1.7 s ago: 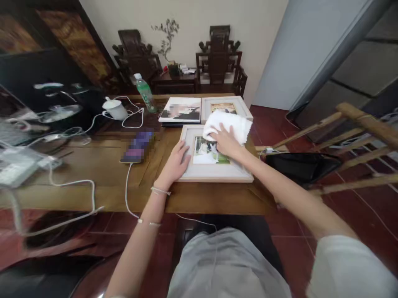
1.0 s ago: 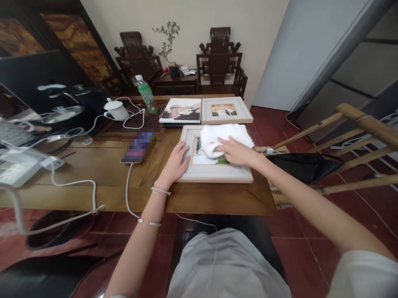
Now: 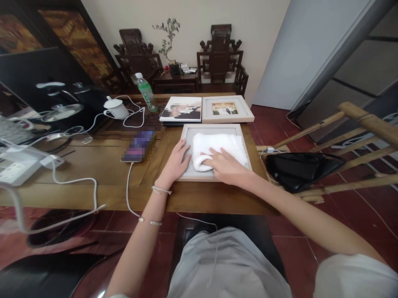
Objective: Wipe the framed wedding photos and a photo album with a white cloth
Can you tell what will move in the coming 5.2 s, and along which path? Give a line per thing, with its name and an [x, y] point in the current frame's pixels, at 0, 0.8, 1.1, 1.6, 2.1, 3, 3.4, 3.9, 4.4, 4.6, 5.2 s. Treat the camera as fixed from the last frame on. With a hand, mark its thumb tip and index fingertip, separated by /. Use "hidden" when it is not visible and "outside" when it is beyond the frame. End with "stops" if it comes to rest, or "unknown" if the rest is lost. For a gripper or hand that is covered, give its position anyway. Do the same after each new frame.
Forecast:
white cloth: [219, 151] [220, 157] [226, 141] [223, 151] [232, 126] [229, 122] [218, 156] [208, 133] [245, 128] [248, 151] [233, 125]
left hand: [190, 154]/[192, 147] [189, 155]/[193, 147] [190, 154]/[192, 147] [191, 155]/[193, 147] [190, 154]/[192, 147] [190, 154]/[192, 147] [190, 153]/[193, 146] [188, 147]/[185, 137] [187, 154]/[188, 141] stops
right hand: [218, 167]/[200, 164] [220, 173]/[201, 173] [224, 156]/[208, 153] [219, 168]/[203, 165] [228, 142]/[214, 135] [230, 138]/[210, 128] [220, 172]/[196, 174] [202, 147]/[190, 144] [243, 142]/[228, 140] [246, 170]/[227, 168] [223, 138]/[213, 131]

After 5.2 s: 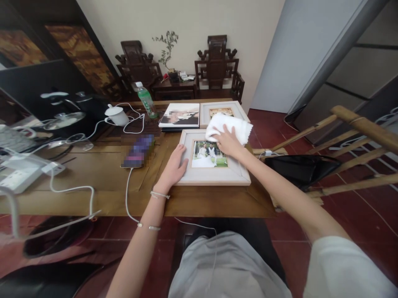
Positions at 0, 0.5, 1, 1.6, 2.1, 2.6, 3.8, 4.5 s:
white cloth: [229, 129] [227, 172] [230, 130] [221, 158] [224, 145] [218, 147] [205, 145] [212, 163]
left hand: [186, 159]/[187, 147] [187, 159]/[188, 148] [187, 159]/[188, 149] [188, 159]/[189, 151] [188, 159]/[189, 151] [187, 158]/[189, 151] [185, 151]/[186, 143] [186, 152]/[190, 148]
right hand: [220, 142]/[210, 135] [222, 190]/[204, 189] [223, 142]/[212, 136] [216, 173]/[202, 170] [219, 159]/[206, 158] [212, 160]/[200, 157] [201, 161]/[186, 160] [204, 180]/[193, 178]

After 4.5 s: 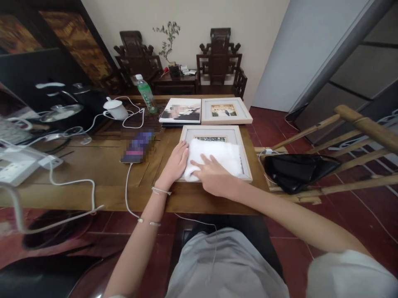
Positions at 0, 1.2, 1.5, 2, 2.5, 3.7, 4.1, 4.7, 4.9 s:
white cloth: [213, 160] [249, 163] [241, 148] [205, 126] [243, 129] [223, 166] [210, 136] [243, 159] [235, 160]
left hand: [187, 149]/[191, 144] [189, 155]/[192, 147] [190, 155]/[191, 147] [189, 155]/[191, 147] [189, 155]/[192, 147] [188, 154]/[192, 148] [187, 148]/[188, 138] [193, 155]/[192, 147] [191, 151]/[191, 145]
right hand: [205, 177]/[194, 175] [241, 183]/[224, 178] [232, 162]/[218, 157] [198, 138]/[188, 134] [235, 139]/[226, 139] [218, 186]/[198, 184] [202, 153]/[190, 146] [238, 176]/[225, 177] [230, 178]/[216, 177]

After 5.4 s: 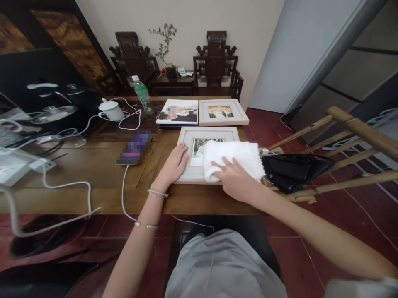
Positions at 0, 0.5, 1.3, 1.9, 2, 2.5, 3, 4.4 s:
white cloth: [233, 161] [233, 131] [204, 136] [235, 143] [235, 156] [231, 131] [223, 166] [205, 138]
left hand: [188, 154]/[189, 148] [188, 155]/[189, 148] [184, 148]/[184, 139] [188, 152]/[187, 143] [187, 152]/[187, 144] [188, 154]/[189, 147] [189, 154]/[189, 147] [187, 152]/[185, 143]
right hand: [225, 179]/[213, 176] [225, 144]/[215, 136] [193, 152]/[186, 149] [229, 159]/[219, 157] [229, 173]/[218, 170] [223, 145]/[211, 135] [220, 184]/[200, 185] [201, 153]/[189, 152]

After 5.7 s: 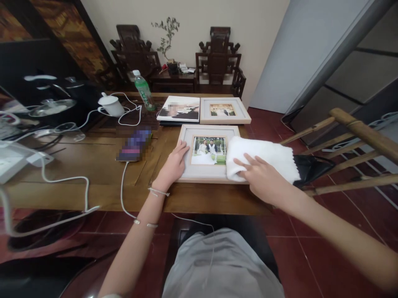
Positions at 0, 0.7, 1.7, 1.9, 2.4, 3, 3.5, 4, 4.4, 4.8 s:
white cloth: [261, 160] [255, 146] [259, 156] [252, 161] [209, 126] [254, 141] [228, 135] [229, 160] [228, 136] [221, 148]
left hand: [183, 159]/[191, 148] [182, 158]/[192, 148] [182, 159]/[192, 149] [182, 158]/[192, 148] [181, 158]/[191, 148] [182, 158]/[192, 148] [182, 158]/[192, 149] [182, 158]/[192, 148] [183, 156]/[191, 148] [187, 152]/[192, 145]
right hand: [252, 177]/[237, 174] [245, 162]/[235, 161] [250, 171]/[237, 170] [246, 174]/[229, 179] [197, 138]/[192, 137] [246, 156]/[236, 155] [227, 150]/[208, 145] [227, 178]/[207, 175] [225, 153]/[207, 144] [218, 165]/[199, 163]

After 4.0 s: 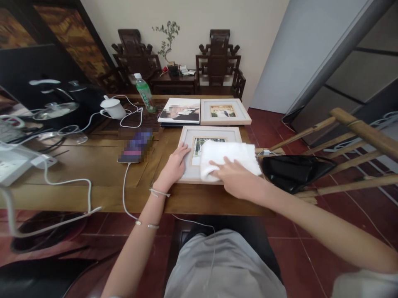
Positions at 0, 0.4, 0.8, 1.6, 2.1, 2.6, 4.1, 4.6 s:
white cloth: [229, 161] [228, 137] [222, 149] [208, 145] [236, 140] [235, 151] [224, 138] [219, 157]
left hand: [183, 159]/[193, 149] [184, 157]/[192, 149] [188, 153]/[193, 146] [185, 148]/[187, 142] [191, 156]/[192, 148] [182, 159]/[193, 149] stops
right hand: [228, 178]/[208, 176] [225, 154]/[208, 145] [219, 166]/[200, 164] [202, 163]/[186, 163] [235, 155]/[217, 151] [233, 170]/[215, 165] [216, 151]/[207, 146] [212, 170]/[202, 170]

